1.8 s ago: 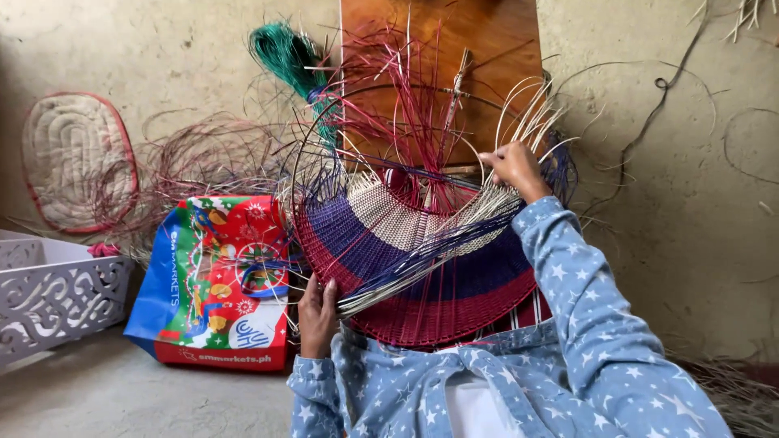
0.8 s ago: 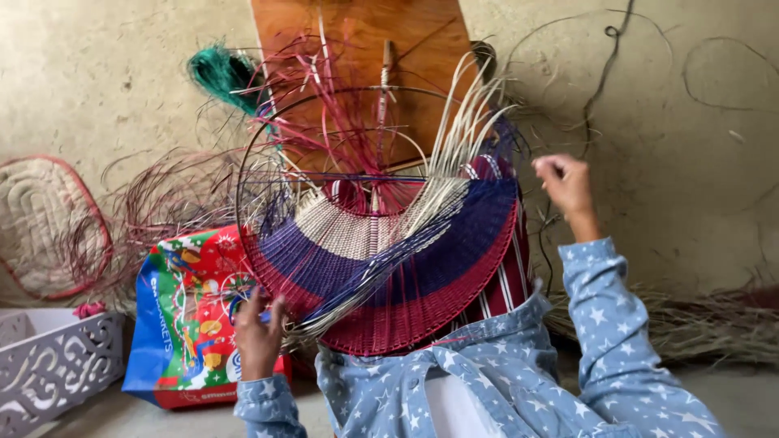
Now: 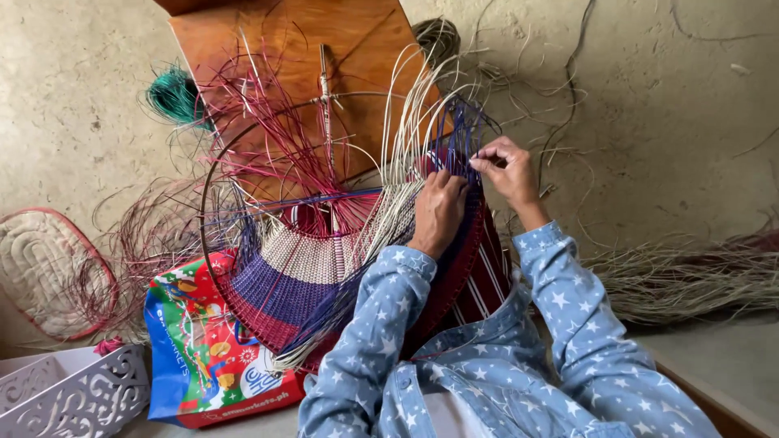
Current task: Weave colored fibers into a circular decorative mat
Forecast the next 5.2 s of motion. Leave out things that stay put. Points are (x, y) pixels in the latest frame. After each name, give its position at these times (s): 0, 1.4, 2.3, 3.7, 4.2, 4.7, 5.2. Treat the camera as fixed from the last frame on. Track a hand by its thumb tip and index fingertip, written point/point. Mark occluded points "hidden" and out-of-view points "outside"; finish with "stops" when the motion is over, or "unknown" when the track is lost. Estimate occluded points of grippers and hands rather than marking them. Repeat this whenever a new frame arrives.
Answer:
red, purple and cream woven mat on a hoop: (349, 258) (382, 247) (359, 248) (367, 250) (375, 249) (382, 244) (374, 246)
left hand: (472, 187)/(464, 182) (468, 154)/(461, 157) (489, 211)/(497, 179) (479, 166)/(480, 162) (473, 171)/(474, 167) (470, 171)/(465, 170) (462, 177)/(459, 172)
right hand: (468, 161)/(476, 155) (475, 180)/(474, 172) (556, 154)/(551, 157) (476, 171)/(476, 173) (495, 158)/(494, 164) (493, 154)/(492, 160) (482, 180)/(480, 172)

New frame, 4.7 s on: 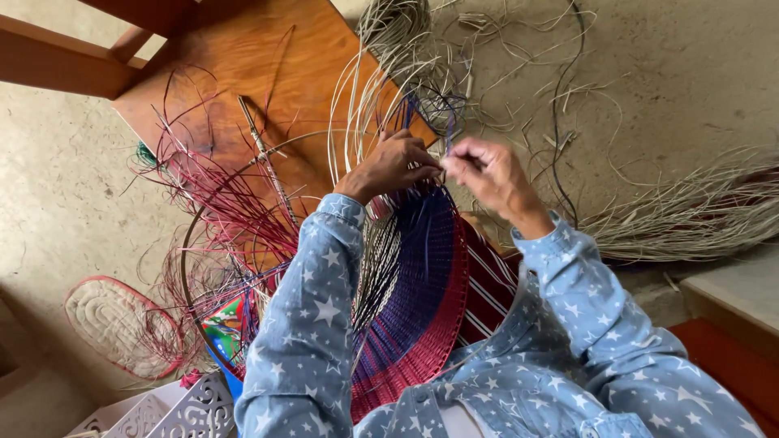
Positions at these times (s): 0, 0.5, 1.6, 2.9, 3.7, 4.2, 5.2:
red, purple and cream woven mat on a hoop: (357, 280) (352, 281) (372, 261) (367, 268) (363, 271) (364, 267) (360, 266)
left hand: (435, 174)/(431, 174) (430, 182)/(426, 177) (449, 113)/(435, 110) (456, 146)/(437, 126) (456, 150)/(441, 131) (455, 152)/(440, 132) (451, 143)/(445, 134)
right hand: (442, 163)/(444, 168) (443, 188)/(440, 179) (488, 148)/(485, 157) (498, 111)/(487, 116) (467, 153)/(459, 154) (453, 134)/(448, 145) (467, 103)/(467, 129)

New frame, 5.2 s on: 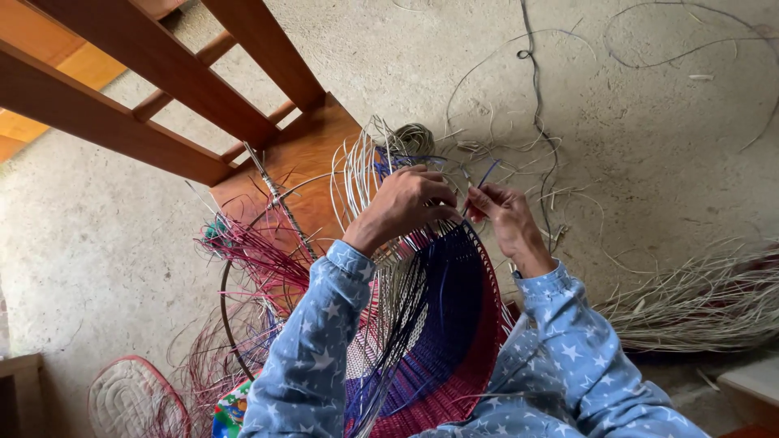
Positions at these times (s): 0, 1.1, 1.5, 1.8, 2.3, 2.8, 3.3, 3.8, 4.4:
red, purple and cream woven mat on a hoop: (380, 314) (380, 304) (385, 297) (385, 295) (394, 313) (383, 330) stops
left hand: (456, 214)/(451, 207) (460, 197)/(447, 193) (455, 204)/(451, 190) (454, 203)/(451, 192) (463, 205)/(441, 188) (450, 220)/(445, 216) (460, 219)/(440, 219) (458, 219)/(438, 222) (457, 236)/(448, 227)
right hand: (468, 187)/(469, 206) (426, 222)/(437, 227) (471, 211)/(466, 191) (475, 218)/(462, 198) (483, 213)/(484, 201) (518, 152)/(509, 161) (435, 198)/(434, 189) (511, 99)/(488, 88) (436, 193)/(440, 198)

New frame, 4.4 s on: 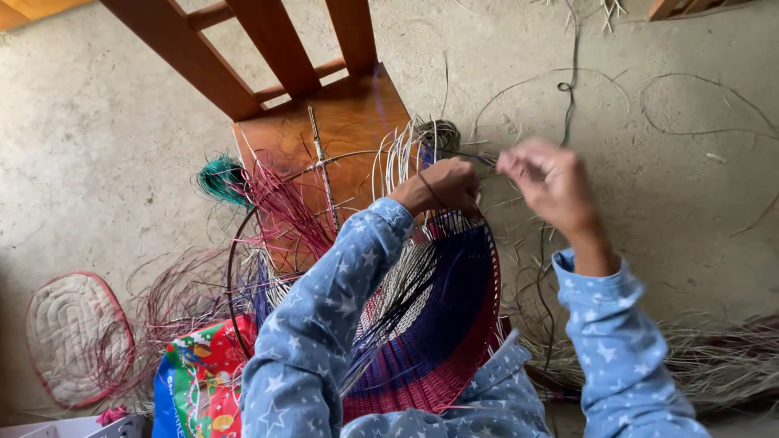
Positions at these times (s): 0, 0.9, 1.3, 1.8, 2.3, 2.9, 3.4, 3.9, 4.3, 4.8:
left hand: (481, 220)/(473, 210) (485, 214)/(485, 207) (475, 220)/(476, 214) (384, 246)/(387, 250) (379, 243)/(378, 242) (374, 231)/(375, 231) (378, 226)/(377, 224) (396, 224)/(394, 226) (387, 225)/(389, 226) (384, 231)/(386, 227)
right hand: (501, 163)/(500, 171) (719, 95)/(703, 90) (484, 228)/(483, 206) (485, 235)/(482, 218) (483, 217)/(482, 203) (405, 228)/(399, 225) (416, 210)/(416, 211) (409, 219)/(403, 219) (461, 203)/(456, 197) (455, 203)/(454, 198)

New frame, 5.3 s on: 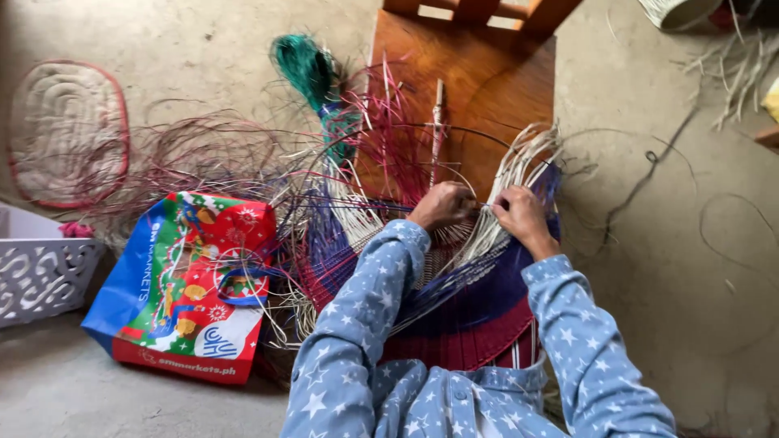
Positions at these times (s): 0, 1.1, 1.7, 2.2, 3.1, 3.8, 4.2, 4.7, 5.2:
right hand: (493, 207)/(498, 207) (481, 204)/(493, 206) (530, 173)/(544, 137) (529, 192)/(528, 174) (466, 218)/(459, 210) (475, 205)/(488, 208) (478, 203)/(485, 200) (472, 206)/(482, 205) (508, 180)/(516, 175)

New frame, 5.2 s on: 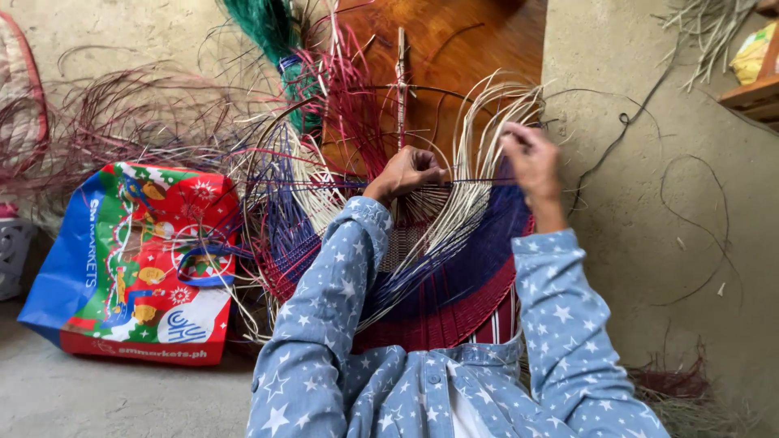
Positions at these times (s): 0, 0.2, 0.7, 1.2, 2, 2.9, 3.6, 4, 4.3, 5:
red, purple and cream woven mat on a hoop: (402, 241) (395, 239) (397, 237) (407, 237) (414, 233) (419, 230) (427, 231) (433, 225) stops
left hand: (443, 177)/(436, 181) (443, 177)/(436, 180) (445, 180)/(440, 183) (418, 184)/(415, 180) (245, 177)/(245, 171) (263, 209)/(265, 207) (281, 214)/(285, 214) (292, 217)/(297, 215) (307, 220)/(312, 217) (311, 219)/(300, 203)
right hand: (491, 149)/(499, 143) (549, 177)/(553, 163) (526, 200)/(534, 180) (533, 196)/(541, 176) (536, 192)/(544, 173) (554, 171)/(559, 149) (440, 154)/(438, 143) (304, 228)/(297, 221) (308, 221)/(302, 212) (315, 212)/(317, 213)

